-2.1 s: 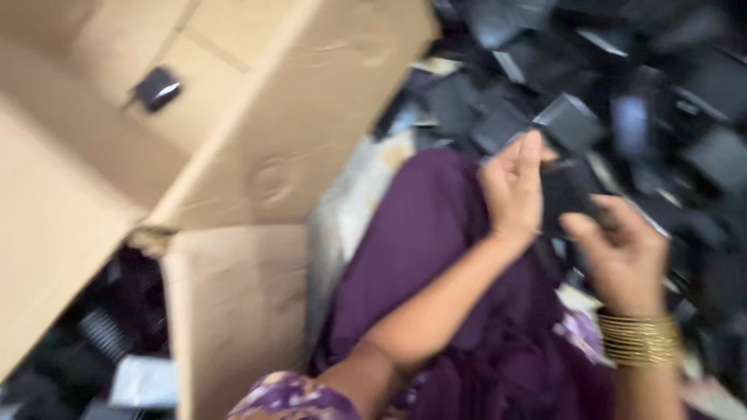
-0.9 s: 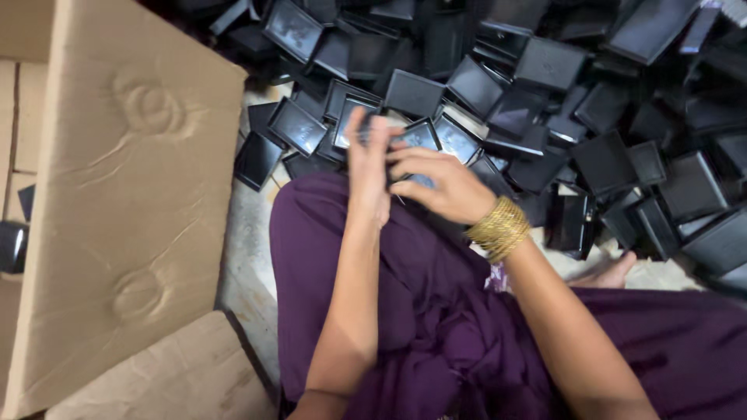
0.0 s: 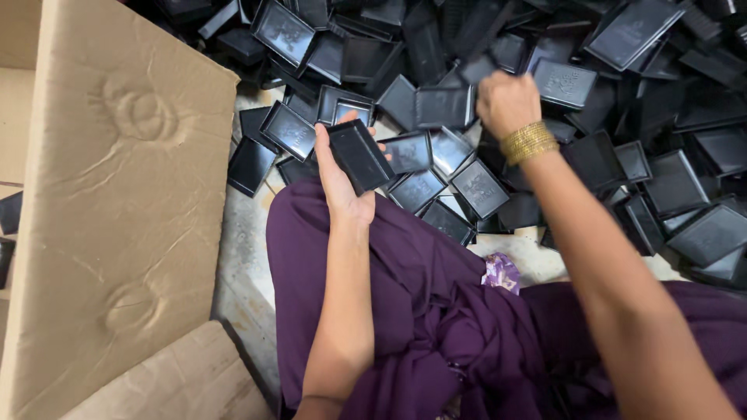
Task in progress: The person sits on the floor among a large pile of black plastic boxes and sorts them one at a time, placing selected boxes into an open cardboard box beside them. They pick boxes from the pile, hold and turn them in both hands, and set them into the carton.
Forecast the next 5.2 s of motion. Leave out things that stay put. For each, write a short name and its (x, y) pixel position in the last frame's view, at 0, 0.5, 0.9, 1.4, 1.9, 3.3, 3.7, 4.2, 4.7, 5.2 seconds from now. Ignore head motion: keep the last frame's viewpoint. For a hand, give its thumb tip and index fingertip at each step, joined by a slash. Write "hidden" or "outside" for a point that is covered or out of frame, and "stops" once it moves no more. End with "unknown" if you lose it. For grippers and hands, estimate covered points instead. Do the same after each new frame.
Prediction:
black plastic box: (361, 155) (417, 147) (391, 153) (393, 150) (362, 178) hidden hidden outside stops
black plastic box: hidden hidden hidden hidden hidden (367, 135) (352, 153) (374, 147) (386, 149) (388, 147)
black plastic box lid: (476, 70) (465, 147) (419, 140) (398, 152) (364, 183) hidden hidden hidden hidden hidden
black plastic box lid: hidden hidden hidden hidden hidden hidden (472, 117) (384, 122) (386, 148) (382, 154)
left hand: (316, 129)/(353, 114) (414, 136)/(407, 114) (355, 127)/(387, 105) (354, 134)/(376, 103) (302, 143)/(345, 168) (355, 127)/(341, 119) (324, 133)/(339, 133) (327, 131)/(334, 96) (333, 132)/(343, 90) (328, 141)/(345, 92)
right hand: (479, 97)/(486, 97) (454, 146)/(466, 136) (412, 175)/(433, 127) (396, 195)/(406, 131) (379, 219)/(379, 182) (375, 167)/(362, 112) (457, 127)/(471, 98) (394, 166)/(403, 105) (389, 191)/(397, 131) (388, 198)/(401, 136)

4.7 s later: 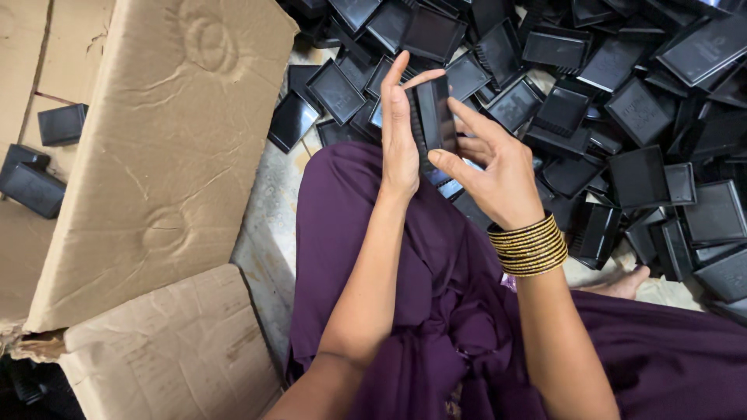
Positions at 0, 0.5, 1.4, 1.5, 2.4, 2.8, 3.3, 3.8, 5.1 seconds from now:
black plastic box: (431, 123) (435, 120) (368, 126) (186, 66) outside stops
left hand: (391, 90)/(405, 52) (386, 97)/(409, 52) (301, 115)/(313, 95) (125, 110)/(179, 49) (445, 45)/(431, 59) (504, 131)/(506, 114) (310, 98)/(311, 90) (305, 93)/(309, 84) (452, 104)/(477, 96)
right hand: (434, 161)/(453, 101) (431, 167)/(455, 107) (489, 159)/(496, 141) (538, 148)/(537, 137) (499, 143)/(548, 106) (438, 167)/(438, 137) (401, 107)/(410, 65) unknown

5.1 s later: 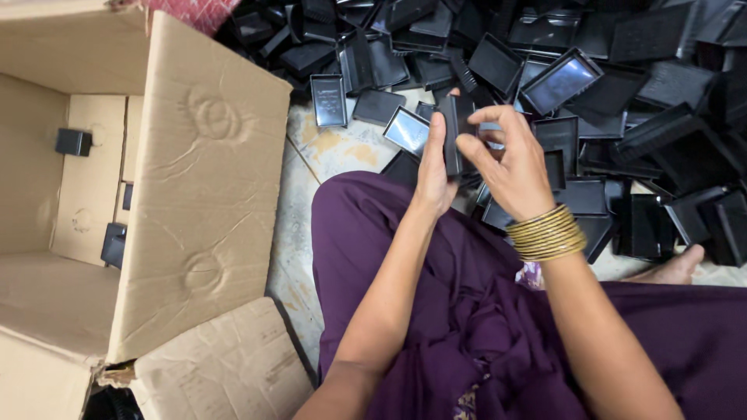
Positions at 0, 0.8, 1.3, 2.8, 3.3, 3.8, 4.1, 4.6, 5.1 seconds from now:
black plastic box: (459, 134) (452, 130) (447, 132) (79, 209) stops
black plastic box: hidden hidden hidden hidden hidden (300, 145) (322, 136) (424, 145) (409, 137)
black plastic box lid: hidden hidden hidden hidden hidden (369, 148) (381, 142) (446, 128) (426, 132)
left hand: (434, 118)/(462, 104) (421, 111)/(443, 85) (391, 115)/(415, 98) (331, 149)/(343, 135) (338, 129)/(351, 119) (268, 150)/(280, 125) (287, 131)/(303, 105) (437, 119)/(444, 103) (386, 108)/(416, 90)
right hand: (464, 143)/(480, 118) (444, 163)/(470, 100) (445, 164)/(463, 114) (370, 84)/(354, 73) (469, 92)/(471, 96) (387, 151)/(368, 129) (391, 152)/(387, 141) (442, 152)/(467, 106) (420, 168)/(440, 115)

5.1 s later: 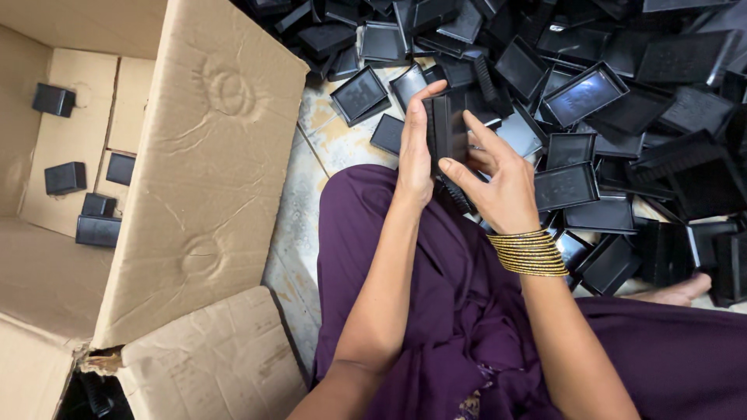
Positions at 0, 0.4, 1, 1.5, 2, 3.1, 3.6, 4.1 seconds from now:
black plastic box: (445, 134) (441, 127) (424, 159) (38, 119) hidden (47, 185) stops
black plastic box: hidden hidden hidden hidden (372, 87) (455, 139) (457, 133) (464, 139)
left hand: (413, 101)/(444, 85) (395, 107)/(430, 84) (342, 121)/(390, 133) (305, 160)/(319, 136) (320, 130)/(328, 119) (424, 114)/(452, 106) (421, 112)/(452, 88) (429, 115)/(460, 88)
right hand: (442, 167)/(468, 114) (436, 168)/(466, 114) (442, 179)/(449, 158) (278, 95)/(272, 54) (380, 110)/(388, 73) (450, 164)/(474, 127) (454, 159)/(487, 106) (446, 164)/(483, 98)

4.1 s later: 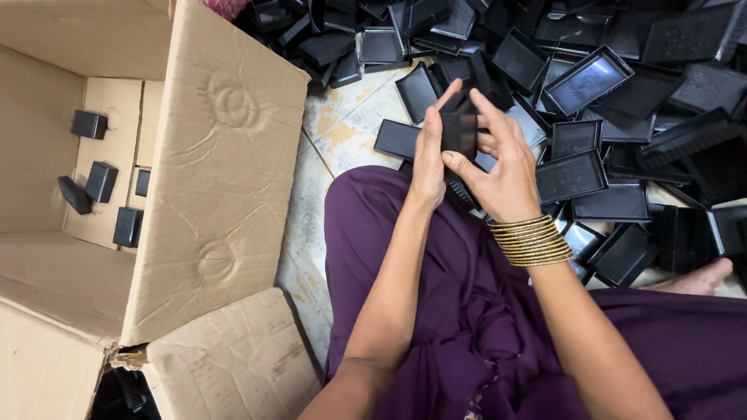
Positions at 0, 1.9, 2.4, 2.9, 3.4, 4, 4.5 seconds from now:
black plastic box: (459, 133) (120, 152) stops
black plastic box: hidden hidden hidden (531, 128) (457, 123) (478, 130) (470, 134)
black plastic box lid: hidden hidden hidden hidden (549, 155) (483, 128) (471, 133)
left hand: (424, 112)/(457, 83) (349, 133)/(357, 127) (396, 110)/(416, 104) (516, 144)/(491, 109) (434, 106)/(451, 103) (437, 105)/(466, 84) (421, 106)/(447, 83)

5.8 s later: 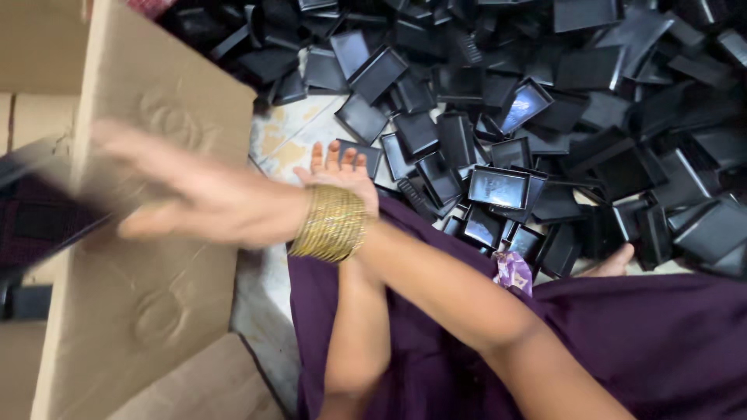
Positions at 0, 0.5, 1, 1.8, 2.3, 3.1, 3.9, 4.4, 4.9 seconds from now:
black plastic box: (47, 210) (36, 169) (25, 124) stops
black plastic box: hidden hidden hidden (417, 130) (421, 132) (455, 142) (441, 172) (415, 142) hidden
black plastic box lid: hidden hidden hidden hidden (533, 133) (471, 134) (443, 170) (415, 142) hidden
left hand: (300, 166)/(316, 144) (318, 144)/(335, 134) (325, 137)/(337, 130) (431, 148)/(424, 138) (416, 138)/(406, 143) (438, 129)/(453, 99) (393, 131)/(410, 154) (324, 149)/(355, 131) (307, 159)/(324, 144)
right hand: (194, 193)/(176, 127) (516, 44)/(506, 27) (506, 51)/(515, 26) (538, 176)/(515, 149) (512, 167)/(548, 123) (459, 171)/(488, 116) (451, 195)/(458, 163) (428, 151)/(429, 137) (368, 153)/(355, 134)

